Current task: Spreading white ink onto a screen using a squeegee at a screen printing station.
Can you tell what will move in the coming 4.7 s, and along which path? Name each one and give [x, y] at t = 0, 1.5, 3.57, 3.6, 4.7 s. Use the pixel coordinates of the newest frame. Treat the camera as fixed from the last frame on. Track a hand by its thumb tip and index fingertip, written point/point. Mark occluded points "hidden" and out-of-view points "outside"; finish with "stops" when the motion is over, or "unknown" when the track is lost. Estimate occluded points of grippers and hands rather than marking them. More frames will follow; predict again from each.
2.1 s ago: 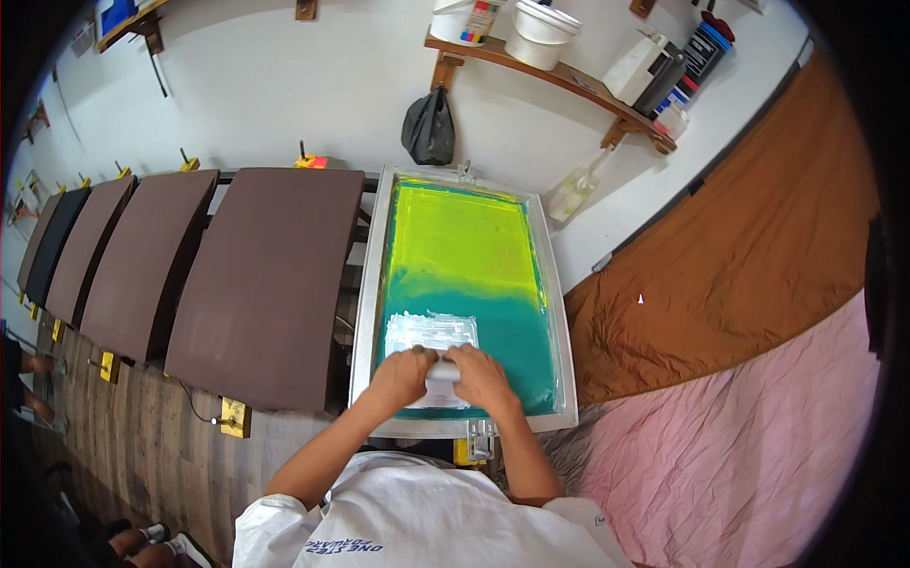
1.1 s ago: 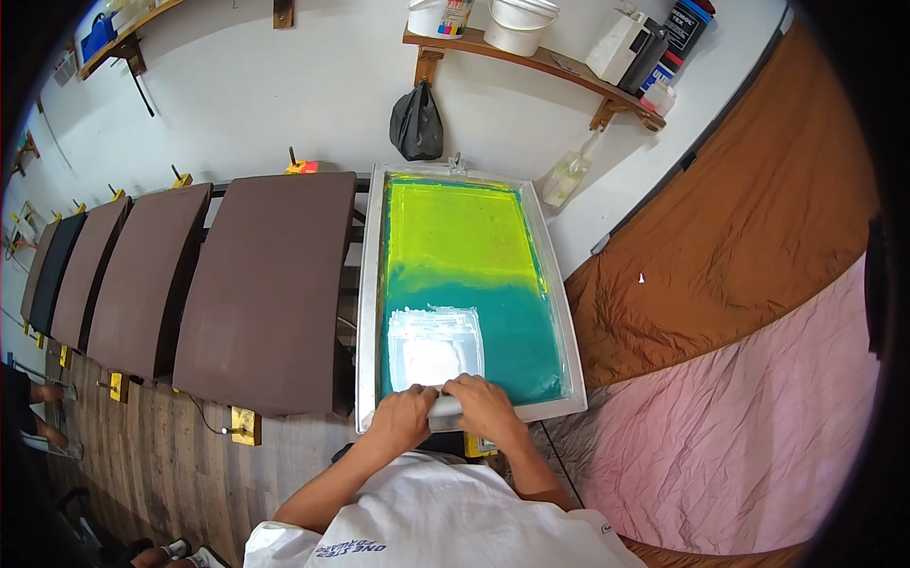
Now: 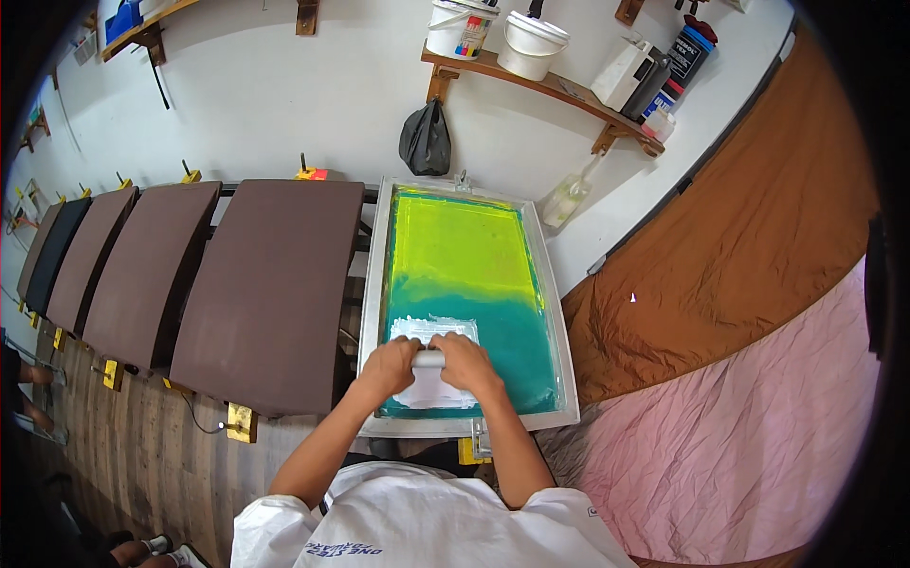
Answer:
metal-handled squeegee: [428, 359] [433, 356] [451, 346] [452, 345] [439, 404]
left hand: [407, 367]/[417, 355] [410, 364]/[424, 351] [428, 361]/[437, 351] [428, 359]/[438, 348] [414, 414]/[428, 394]
right hand: [450, 365]/[437, 350] [456, 363]/[440, 346] [474, 362]/[455, 343] [474, 360]/[455, 341] [459, 412]/[441, 389]

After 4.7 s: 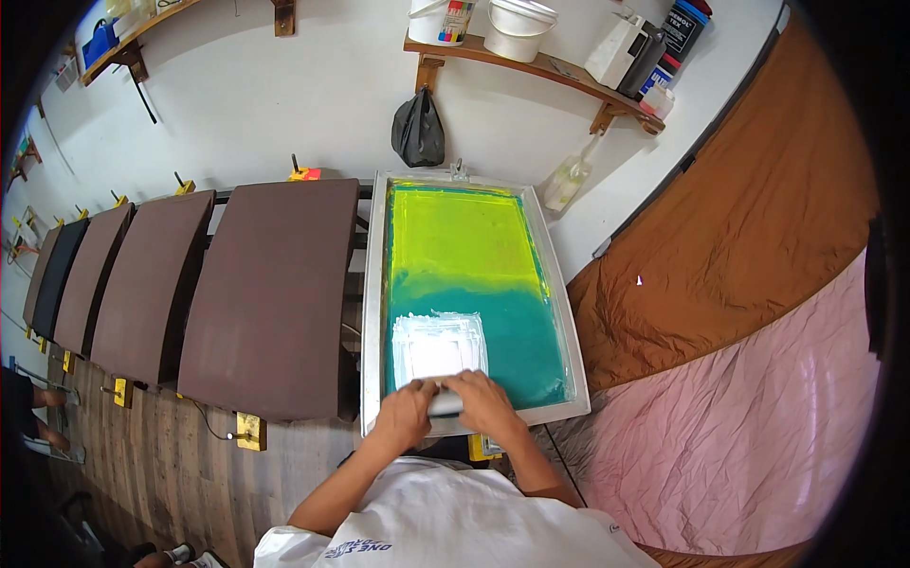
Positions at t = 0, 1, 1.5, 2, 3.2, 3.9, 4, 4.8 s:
metal-handled squeegee: [445, 400] [447, 366] [450, 387] [449, 409] [442, 379] [440, 377] [445, 398] [447, 412]
left hand: [421, 412]/[433, 391] [424, 373]/[434, 363] [427, 393]/[436, 383] [428, 419]/[445, 395] [420, 394]/[435, 371] [419, 387]/[433, 370] [425, 410]/[438, 389] [423, 413]/[436, 396]
right hand: [466, 407]/[447, 385] [463, 370]/[450, 356] [470, 393]/[456, 380] [468, 420]/[453, 395] [463, 392]/[447, 369] [461, 388]/[447, 365] [465, 411]/[450, 387] [469, 415]/[450, 394]

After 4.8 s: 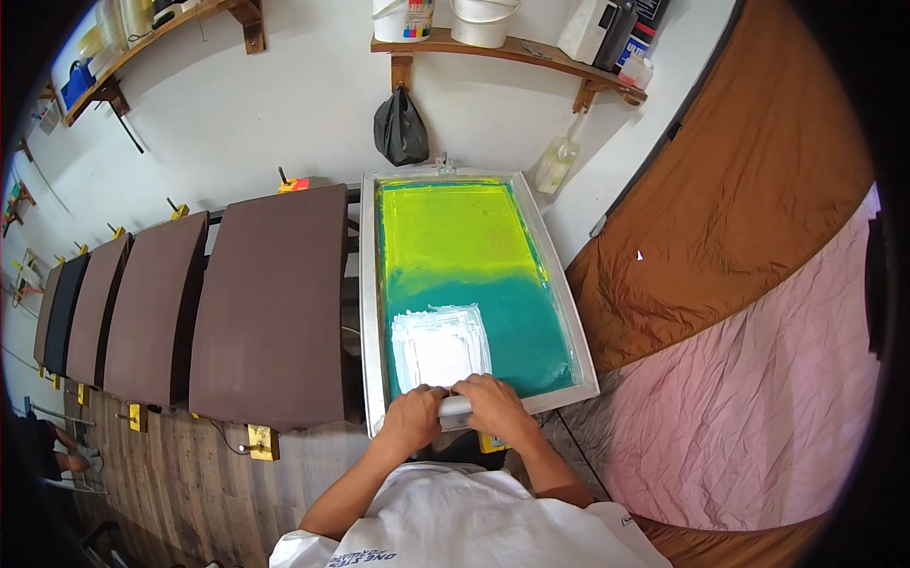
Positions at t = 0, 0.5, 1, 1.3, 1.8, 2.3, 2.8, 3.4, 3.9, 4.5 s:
metal-handled squeegee: [454, 406] [440, 330] [450, 382] [454, 403] [443, 370] [442, 372] [430, 344] [430, 347] [428, 359] [436, 391]
left hand: [430, 409]/[441, 391] [417, 342]/[427, 330] [428, 393]/[438, 374] [434, 419]/[445, 396] [423, 386]/[435, 363] [418, 380]/[435, 360] [416, 357]/[424, 338] [411, 353]/[427, 336] [411, 366]/[427, 349] [420, 401]/[434, 381]
right hand: [476, 407]/[455, 388] [464, 339]/[448, 327] [469, 387]/[455, 368] [474, 415]/[460, 391] [465, 379]/[449, 359] [462, 376]/[448, 356] [452, 349]/[441, 340] [453, 352]/[441, 340] [450, 365]/[440, 353] [458, 397]/[448, 382]

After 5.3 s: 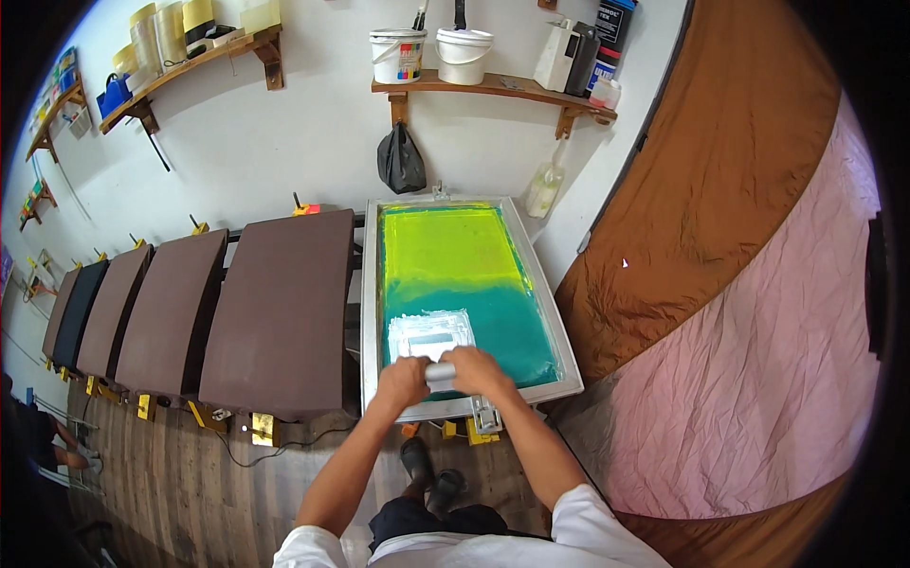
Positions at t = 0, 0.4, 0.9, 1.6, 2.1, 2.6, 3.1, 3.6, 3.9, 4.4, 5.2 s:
metal-handled squeegee: [439, 373] [430, 337] [430, 345] [436, 377] [446, 388] [451, 393] [454, 391] [450, 395] [443, 397] [440, 394] [437, 386]
left hand: [420, 381]/[429, 367] [413, 344]/[419, 334] [414, 354]/[421, 342] [420, 386]/[428, 371] [425, 405]/[432, 385] [432, 413]/[436, 390] [433, 411]/[434, 388] [428, 415]/[432, 389] [423, 417]/[429, 388] [418, 413]/[427, 384] [410, 400]/[422, 382]
right hand: [456, 375]/[442, 364] [448, 343]/[434, 332] [448, 354]/[435, 341] [455, 385]/[440, 369] [492, 423]/[503, 421] [502, 428]/[491, 440] [506, 430]/[497, 441] [498, 433]/[491, 452] [492, 436]/[484, 452] [486, 440]/[482, 456] [480, 440]/[478, 453]

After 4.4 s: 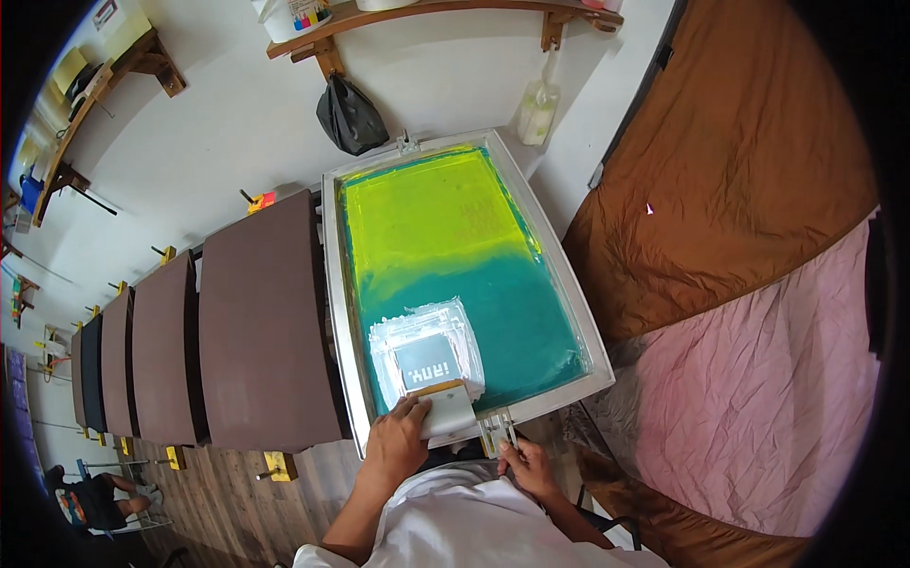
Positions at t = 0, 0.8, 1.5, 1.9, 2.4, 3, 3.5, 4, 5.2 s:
metal-handled squeegee: [444, 409] [439, 403] [441, 402] [443, 404] [444, 399] [445, 404] [437, 391] [403, 340] [459, 381]
left hand: [422, 434]/[427, 401] [410, 425]/[420, 400] [411, 425]/[421, 401] [412, 426]/[422, 402] [414, 422]/[423, 398] [423, 424]/[430, 396] [416, 400]/[420, 390] [385, 353]/[390, 341] [431, 389]/[441, 373]
right hand: [502, 445]/[500, 459] [496, 444]/[496, 454] [498, 446]/[500, 456] [499, 444]/[502, 454] [502, 443]/[502, 453] [467, 429]/[466, 391] [462, 390]/[450, 380] [427, 341]/[416, 332] [478, 376]/[464, 364]

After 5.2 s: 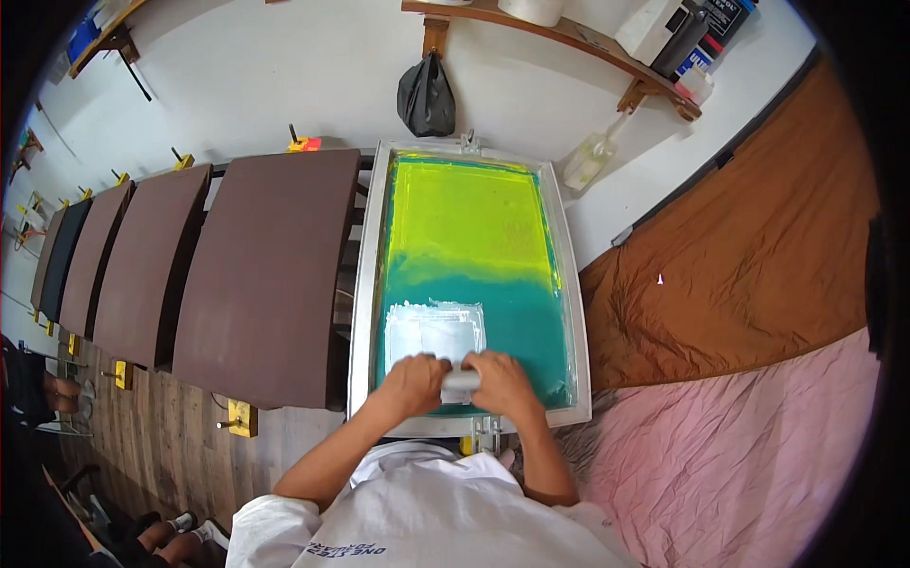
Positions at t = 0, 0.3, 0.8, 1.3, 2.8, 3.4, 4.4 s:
metal-handled squeegee: [459, 382] [450, 377] [428, 376] [439, 381] [433, 346] [447, 363] [441, 377]
left hand: [431, 382]/[444, 370] [427, 380]/[451, 365] [400, 388]/[424, 358] [415, 398]/[441, 371] [409, 353]/[429, 337] [423, 370]/[442, 350] [418, 393]/[437, 367]
right hand: [478, 382]/[469, 367] [476, 386]/[468, 367] [452, 383]/[438, 366] [462, 405]/[449, 380] [453, 349]/[444, 337] [468, 368]/[455, 350] [460, 394]/[448, 371]

